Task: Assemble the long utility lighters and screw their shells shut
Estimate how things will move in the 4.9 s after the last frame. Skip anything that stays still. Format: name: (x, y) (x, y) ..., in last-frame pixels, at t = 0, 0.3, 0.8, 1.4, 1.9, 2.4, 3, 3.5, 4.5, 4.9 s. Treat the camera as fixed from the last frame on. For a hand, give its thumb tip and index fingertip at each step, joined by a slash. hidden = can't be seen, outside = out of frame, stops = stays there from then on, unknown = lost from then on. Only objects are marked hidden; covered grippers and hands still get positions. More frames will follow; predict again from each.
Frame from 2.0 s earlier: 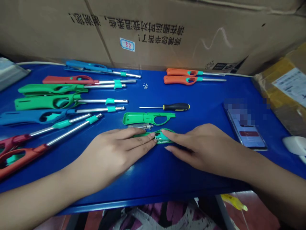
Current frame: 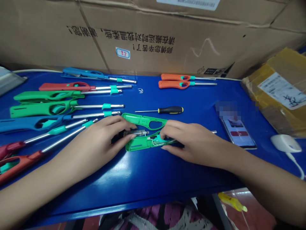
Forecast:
open green lighter body with trigger and metal nozzle: (160, 140) (160, 139) (159, 138) (158, 138) (158, 139) (158, 139) (158, 139) (158, 139) (154, 138) (154, 137)
clear lighter gas tank: (136, 134) (135, 132) (139, 136) (141, 139) (143, 138) (143, 139) (143, 139) (143, 139) (139, 137) (139, 136)
left hand: (138, 136)/(137, 132) (136, 134)/(137, 133) (140, 140)/(142, 139) (140, 143)/(144, 140) (140, 142)/(145, 139) (140, 143)/(146, 139) (139, 143)/(145, 139) (140, 143)/(146, 140) (141, 141)/(145, 136) (141, 139)/(145, 134)
right hand: (166, 146)/(163, 142) (164, 145)/(162, 142) (167, 142)/(166, 145) (166, 140)/(163, 142) (164, 139)/(163, 144) (163, 138)/(163, 144) (164, 139)/(163, 145) (165, 140)/(164, 145) (158, 135)/(159, 141) (160, 135)/(158, 139)

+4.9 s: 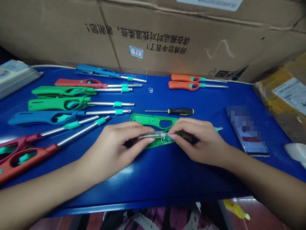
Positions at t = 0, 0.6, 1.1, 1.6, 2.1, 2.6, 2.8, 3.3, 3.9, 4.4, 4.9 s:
clear lighter gas tank: (151, 135) (153, 139) (152, 140) (152, 141) (151, 139) (152, 139) (152, 140) stops
left hand: (153, 139)/(157, 134) (155, 145)/(158, 138) (153, 145)/(157, 140) (155, 145)/(158, 140) (153, 144)/(157, 138) (154, 144)/(158, 140) (154, 144)/(159, 140) (156, 145)/(159, 140) stops
right hand: (172, 136)/(170, 139) (177, 139)/(169, 140) (175, 139)/(169, 141) (173, 139)/(169, 141) (171, 138)/(170, 139) (173, 139)/(170, 141) (174, 138)/(170, 142) (174, 138)/(170, 142) (174, 140)/(169, 143) (170, 143)/(167, 141) (171, 141)/(167, 141)

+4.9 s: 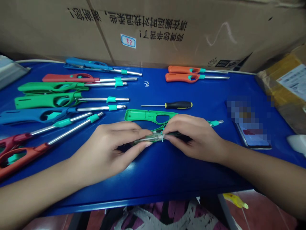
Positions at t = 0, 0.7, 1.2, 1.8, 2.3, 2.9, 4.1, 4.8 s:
left hand: (150, 143)/(156, 135) (144, 144)/(149, 139) (148, 141)/(152, 138) (148, 140)/(154, 137) (144, 141)/(149, 138) (144, 140)/(145, 138) (147, 140)/(150, 133) (148, 138)/(151, 135)
right hand: (167, 136)/(163, 136) (169, 134)/(163, 129) (179, 133)/(171, 130) (173, 135)/(166, 129) (170, 139)/(163, 131) (169, 140)/(162, 132) (171, 137)/(163, 130) (171, 137)/(163, 131)

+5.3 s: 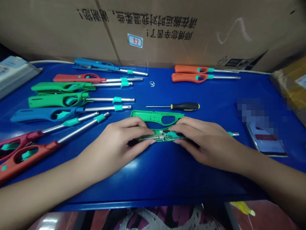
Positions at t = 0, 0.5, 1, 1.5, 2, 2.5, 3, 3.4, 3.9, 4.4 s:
right hand: (177, 139)/(169, 132) (177, 140)/(168, 132) (175, 142)/(167, 133) (174, 152)/(159, 139) (172, 156)/(156, 142) (175, 142)/(164, 132) (175, 141)/(164, 133) (176, 140)/(165, 132) (179, 137)/(177, 135) (175, 144)/(169, 142)

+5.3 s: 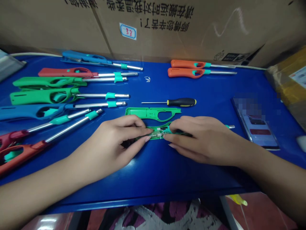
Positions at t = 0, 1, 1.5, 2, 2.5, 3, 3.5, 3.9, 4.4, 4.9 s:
left hand: (148, 137)/(159, 134) (148, 136)/(153, 134) (148, 136)/(154, 133) (149, 136)/(153, 126) (142, 140)/(165, 134) (139, 140)/(163, 134) (139, 141)/(162, 133) (141, 142)/(162, 133) (141, 140)/(157, 127) (145, 138)/(157, 128)
right hand: (172, 142)/(168, 139) (180, 128)/(176, 128) (173, 134)/(170, 129) (176, 136)/(171, 128) (182, 131)/(182, 133) (178, 138)/(173, 136) (178, 140)/(172, 138) (181, 135)/(175, 136) (185, 129)/(181, 131) (186, 127)/(184, 131)

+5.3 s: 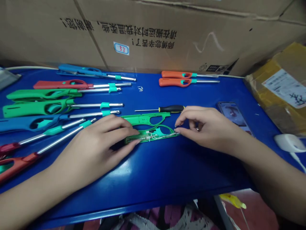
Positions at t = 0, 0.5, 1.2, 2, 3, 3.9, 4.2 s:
green lighter shell cover half: (145, 119) (145, 119) (145, 119) (145, 119) (145, 117) (149, 119) (153, 127)
left hand: (139, 142)/(140, 138) (138, 141)/(141, 137) (136, 138)/(138, 136) (135, 136)/(139, 138) (121, 122)/(120, 121) (134, 131)/(130, 113) (136, 140)/(139, 125)
right hand: (179, 128)/(179, 129) (175, 130)/(178, 136) (177, 130)/(180, 136) (177, 129)/(180, 135) (177, 119)/(176, 123) (174, 118)/(175, 121) (171, 126)/(166, 114)

